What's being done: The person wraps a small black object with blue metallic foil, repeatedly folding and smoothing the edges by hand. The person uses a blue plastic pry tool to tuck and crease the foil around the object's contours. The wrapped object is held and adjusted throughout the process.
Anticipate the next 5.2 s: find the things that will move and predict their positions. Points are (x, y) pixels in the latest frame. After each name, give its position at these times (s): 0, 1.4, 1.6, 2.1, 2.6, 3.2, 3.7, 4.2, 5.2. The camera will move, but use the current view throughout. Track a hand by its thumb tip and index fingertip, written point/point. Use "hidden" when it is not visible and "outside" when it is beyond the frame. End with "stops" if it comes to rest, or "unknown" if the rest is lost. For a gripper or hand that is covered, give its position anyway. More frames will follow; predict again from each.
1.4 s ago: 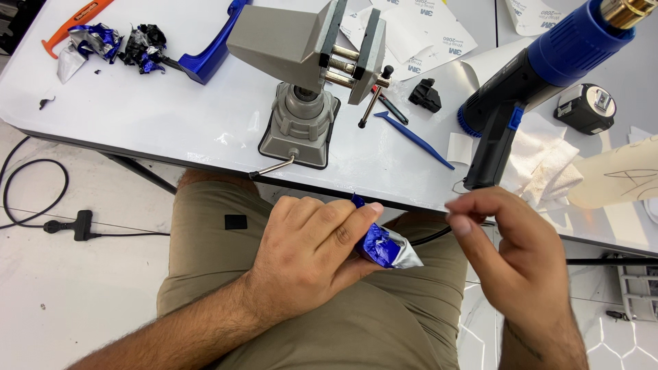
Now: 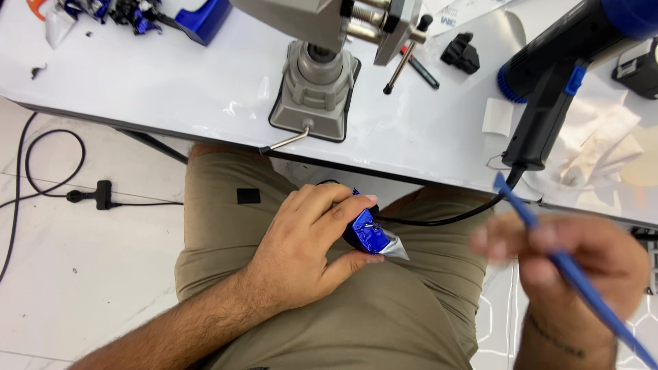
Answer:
small black part wrapped in blue foil: (370, 232) (376, 252) (374, 250) (374, 248) (378, 255) (381, 252) (382, 247) (373, 236) (425, 237)
blue plastic pry tool: (576, 277) (433, 325) (438, 325) (526, 331) (472, 299) (474, 274) (472, 267) (454, 173) (447, 133)
left hand: (378, 255)/(371, 201) (377, 263)/(369, 214) (377, 260)/(368, 212) (383, 265)/(367, 209) (384, 267)/(377, 215) (386, 272)/(378, 215) (389, 266)/(378, 210) (390, 259)/(372, 198) (418, 284)/(424, 230)
right hand: (531, 269)/(535, 238) (418, 338)/(412, 308) (419, 327)/(407, 302) (509, 351)/(484, 317) (397, 298)/(428, 284) (402, 268)/(430, 241) (408, 269)/(434, 249) (436, 150)/(428, 143) (409, 271)/(402, 205)

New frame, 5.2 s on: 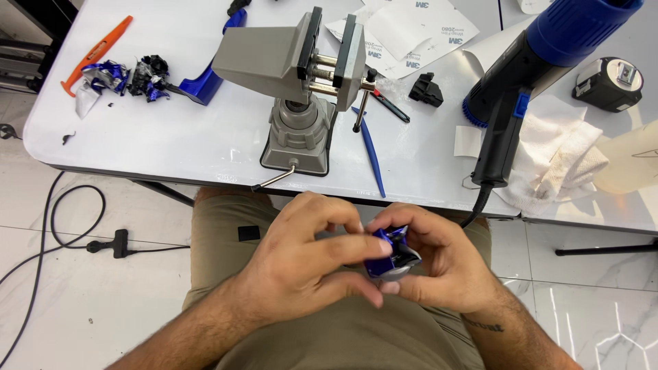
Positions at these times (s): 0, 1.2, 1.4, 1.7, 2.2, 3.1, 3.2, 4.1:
small black part wrapped in blue foil: (391, 254) outside outside outside outside (604, 250) (603, 252) (471, 258)
left hand: (385, 296)/(382, 247) outside outside outside outside (572, 251)/(562, 229) (580, 248)/(575, 228) (461, 308)/(457, 274)
right hand: (382, 287)/(373, 228) outside outside outside outside/(657, 92) (590, 277)/(560, 243) (586, 278)/(564, 249) (469, 290)/(448, 222)

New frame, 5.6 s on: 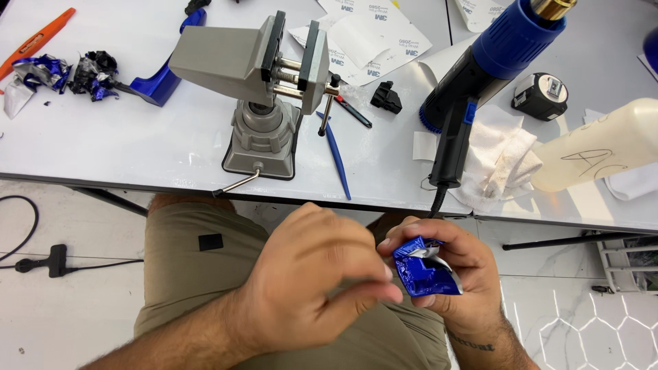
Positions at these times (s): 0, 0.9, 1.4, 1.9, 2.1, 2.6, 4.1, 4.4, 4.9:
small black part wrapped in blue foil: (424, 269) (348, 257) (341, 258) (341, 246) (341, 247) (341, 243) (346, 254) (360, 263) (363, 258)
left hand: (396, 291)/(382, 276) (349, 287)/(336, 224) (348, 274)/(332, 229) (345, 260)/(334, 224) (351, 260)/(332, 223) (345, 250)/(333, 222) (356, 283)/(337, 228) (354, 293)/(349, 227) (351, 280)/(343, 263)
right hand: (418, 303)/(410, 233) (375, 280)/(386, 217) (356, 278)/(365, 277) (354, 265)/(357, 262) (363, 269)/(361, 269) (357, 267)/(355, 261) (409, 250)/(408, 221) (366, 293)/(342, 224) (373, 275)/(354, 238)

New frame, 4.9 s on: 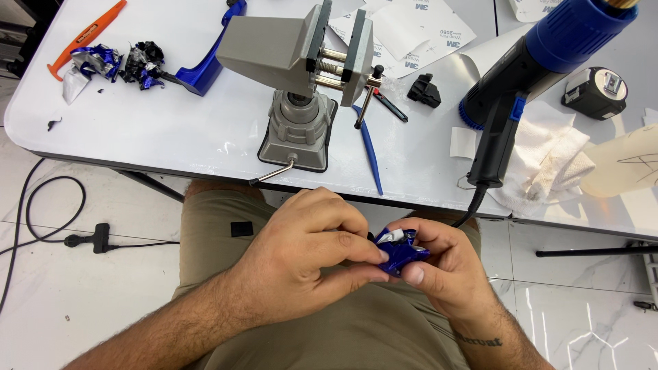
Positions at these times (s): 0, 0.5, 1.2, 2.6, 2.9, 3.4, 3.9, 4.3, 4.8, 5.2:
small black part wrapped in blue foil: (399, 252) (395, 261) (463, 238) outside outside outside outside outside outside (564, 226)
left hand: (388, 273)/(381, 255) (378, 276)/(358, 267) (418, 236)/(423, 246) outside outside outside outside outside outside (541, 241)/(537, 232)
right hand: (407, 270)/(387, 232) (400, 274)/(381, 255) (454, 273)/(455, 211) outside outside outside outside outside outside (546, 251)/(545, 158)

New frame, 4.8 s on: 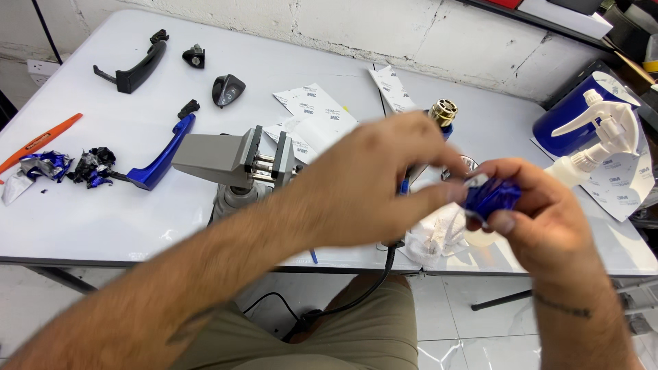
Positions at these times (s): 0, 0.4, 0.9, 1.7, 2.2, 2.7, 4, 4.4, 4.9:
small black part wrapped in blue foil: (490, 196) (412, 257) (395, 271) (388, 293) (385, 292) (381, 284) (381, 282) (394, 264) (399, 268)
left hand: (461, 190)/(463, 177) (390, 264)/(387, 260) (370, 262)/(364, 264) (374, 288)/(367, 265) (374, 310)/(368, 296) (368, 278)/(350, 273) (367, 267)/(356, 273) (360, 264)/(382, 245) (369, 278)/(371, 270)
right hand: (498, 221)/(482, 173) (412, 278)/(408, 218) (393, 294)/(383, 247) (396, 322)/(377, 265) (386, 318)/(375, 265) (378, 315)/(378, 257) (389, 309)/(381, 260) (403, 291)/(396, 247) (400, 293)/(394, 243)

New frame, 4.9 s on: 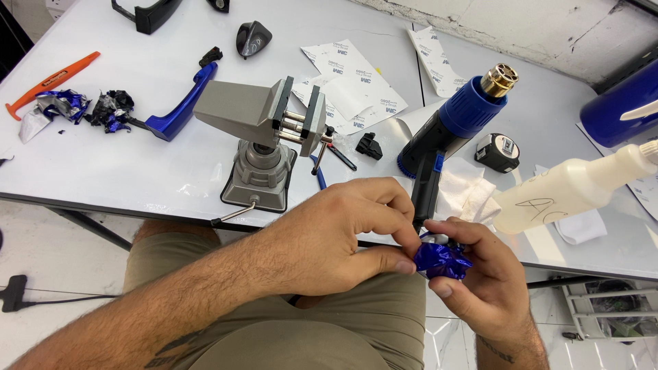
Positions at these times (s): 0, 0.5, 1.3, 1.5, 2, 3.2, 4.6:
small black part wrapped in blue foil: (441, 258) (450, 248) (611, 32) (606, 18) (602, 20) (594, 15) (437, 276)
left hand: (411, 266)/(414, 258) (385, 212)/(389, 225) (562, 39)/(554, 39) (556, 24)/(553, 29) (552, 25)/(553, 23) (543, 23)/(541, 29) (437, 305)/(448, 268)
right hand: (436, 283)/(433, 228) (444, 272)/(445, 222) (570, 76)/(619, 2) (577, 58)/outside (578, 54)/(600, 7) (572, 49)/outside (428, 304)/(510, 205)

